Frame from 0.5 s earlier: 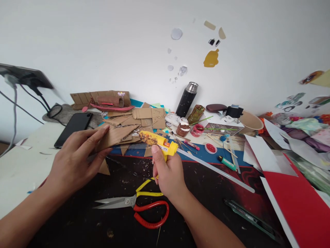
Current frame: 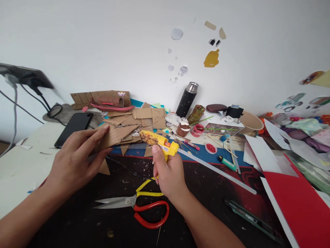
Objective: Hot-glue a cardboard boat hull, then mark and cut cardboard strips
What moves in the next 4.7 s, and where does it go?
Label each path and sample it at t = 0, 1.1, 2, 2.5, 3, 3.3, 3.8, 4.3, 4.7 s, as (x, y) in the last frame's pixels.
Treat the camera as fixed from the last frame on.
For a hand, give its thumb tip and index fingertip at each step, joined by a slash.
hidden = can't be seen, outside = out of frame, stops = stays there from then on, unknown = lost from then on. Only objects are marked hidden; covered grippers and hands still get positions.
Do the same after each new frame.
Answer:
right hand: (152, 144)/(154, 169) (153, 143)/(155, 166) (155, 143)/(157, 166) (155, 142)/(157, 165) (155, 142)/(157, 165) (156, 141)/(156, 164) (156, 141)/(155, 163) (155, 143)/(149, 158) (155, 143)/(149, 158)

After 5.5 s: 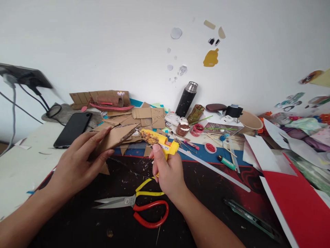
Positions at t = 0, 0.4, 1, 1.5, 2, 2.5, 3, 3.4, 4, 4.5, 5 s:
yellow hot glue gun: (161, 141) (172, 136) (167, 138) stops
cardboard boat hull: (112, 139) (124, 146) (128, 158) (130, 159) stops
left hand: (110, 148)/(110, 124) (119, 155)/(120, 137) (126, 166)/(131, 148) (124, 170)/(131, 149) (126, 173)/(133, 148) (127, 173)/(132, 148) stops
right hand: (153, 143)/(150, 160) (170, 137)/(156, 147) (157, 141)/(160, 163) (154, 142)/(159, 162) (154, 142)/(159, 160) (155, 143)/(158, 161) stops

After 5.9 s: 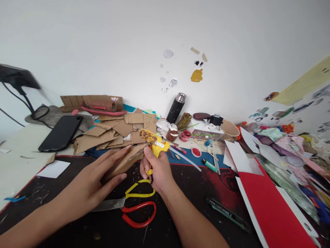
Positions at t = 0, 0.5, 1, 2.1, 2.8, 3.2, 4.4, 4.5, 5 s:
cardboard boat hull: (124, 163) (126, 156) hidden (126, 156) (126, 158) (99, 186) (101, 186) (101, 186) (109, 192)
left hand: (122, 172)/(129, 146) (138, 159)/(135, 142) unknown
right hand: (145, 145)/(148, 164) (144, 146)/(147, 165) (144, 147)/(147, 166) (143, 147)/(147, 167) (142, 147)/(146, 166) (147, 145)/(145, 161) (157, 139)/(145, 151) (156, 140)/(145, 151) (154, 141)/(146, 158)

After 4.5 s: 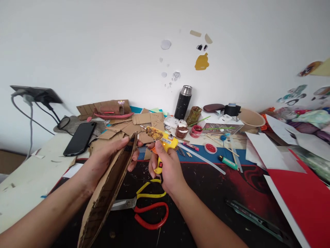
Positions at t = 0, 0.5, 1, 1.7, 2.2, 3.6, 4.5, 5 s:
yellow hot glue gun: (162, 138) (162, 140) (160, 141) (163, 140) (157, 142) (158, 140) (156, 142) (156, 142)
cardboard boat hull: (107, 187) (114, 194) (109, 196) (130, 156) (129, 156) (131, 156) (130, 158) (130, 159)
left hand: (132, 137)/(139, 147) (146, 151)/(145, 168) (149, 156)/(149, 169) (144, 154)/(146, 157) (141, 152)/(145, 148) (142, 154)/(145, 152) stops
right hand: (158, 138)/(150, 151) (155, 139)/(151, 158) (153, 140)/(152, 165) (159, 138)/(151, 152) (145, 146)/(151, 169) (154, 141)/(149, 163) (146, 145)/(150, 166) (148, 144)/(150, 169)

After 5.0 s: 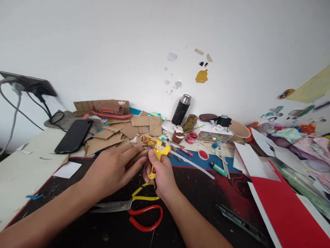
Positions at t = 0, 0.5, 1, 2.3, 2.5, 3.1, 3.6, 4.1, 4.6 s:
yellow hot glue gun: (157, 146) (163, 145) (166, 144) (161, 147) (157, 148) (154, 151) (153, 151) (157, 147) (159, 148)
cardboard boat hull: (131, 161) (132, 158) (129, 155) (113, 144) (110, 142) (114, 145) (116, 146) (123, 153) (126, 156)
left hand: (144, 157)/(145, 153) (142, 156)/(142, 154) (139, 152)/(138, 148) (126, 140)/(127, 136) (124, 138)/(124, 137) (128, 141)/(130, 137) (129, 142)/(130, 139) (136, 151)/(138, 145) (138, 155)/(141, 145)
right hand: (151, 148)/(149, 171) (157, 144)/(151, 157) (153, 146)/(155, 158) (149, 150)/(149, 161) (143, 153)/(144, 160) (140, 157)/(143, 166) (140, 156)/(142, 168) (141, 155)/(146, 162) (144, 153)/(152, 169)

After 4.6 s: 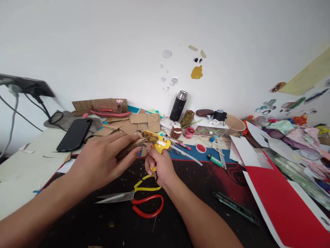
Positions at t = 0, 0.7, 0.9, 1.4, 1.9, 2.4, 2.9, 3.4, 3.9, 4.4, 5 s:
yellow hot glue gun: (158, 142) (155, 142) (154, 143) (154, 142) (160, 138) (158, 140) (159, 140) (164, 139) (165, 139) (161, 139) (162, 140)
cardboard boat hull: (126, 149) (107, 132) (105, 131) (108, 132) (127, 148) (129, 150) (132, 151) (121, 178) (116, 177) (115, 179) (119, 183)
left hand: (138, 147)/(141, 139) (119, 129)/(120, 126) (117, 128)/(120, 122) (120, 130)/(122, 127) (139, 146)/(137, 147) (141, 148)/(139, 151) (147, 152)/(144, 144) (146, 155)/(146, 147) (144, 155)/(144, 145) (143, 154)/(145, 147) (149, 154)/(149, 143)
right hand: (144, 146)/(152, 161) (145, 145)/(146, 156) (142, 146)/(145, 159) (143, 146)/(143, 155) (151, 140)/(149, 150) (147, 143)/(147, 150) (144, 144)/(150, 156) (150, 139)/(154, 150) (157, 137)/(154, 149) (150, 141)/(151, 149) (149, 141)/(152, 152)

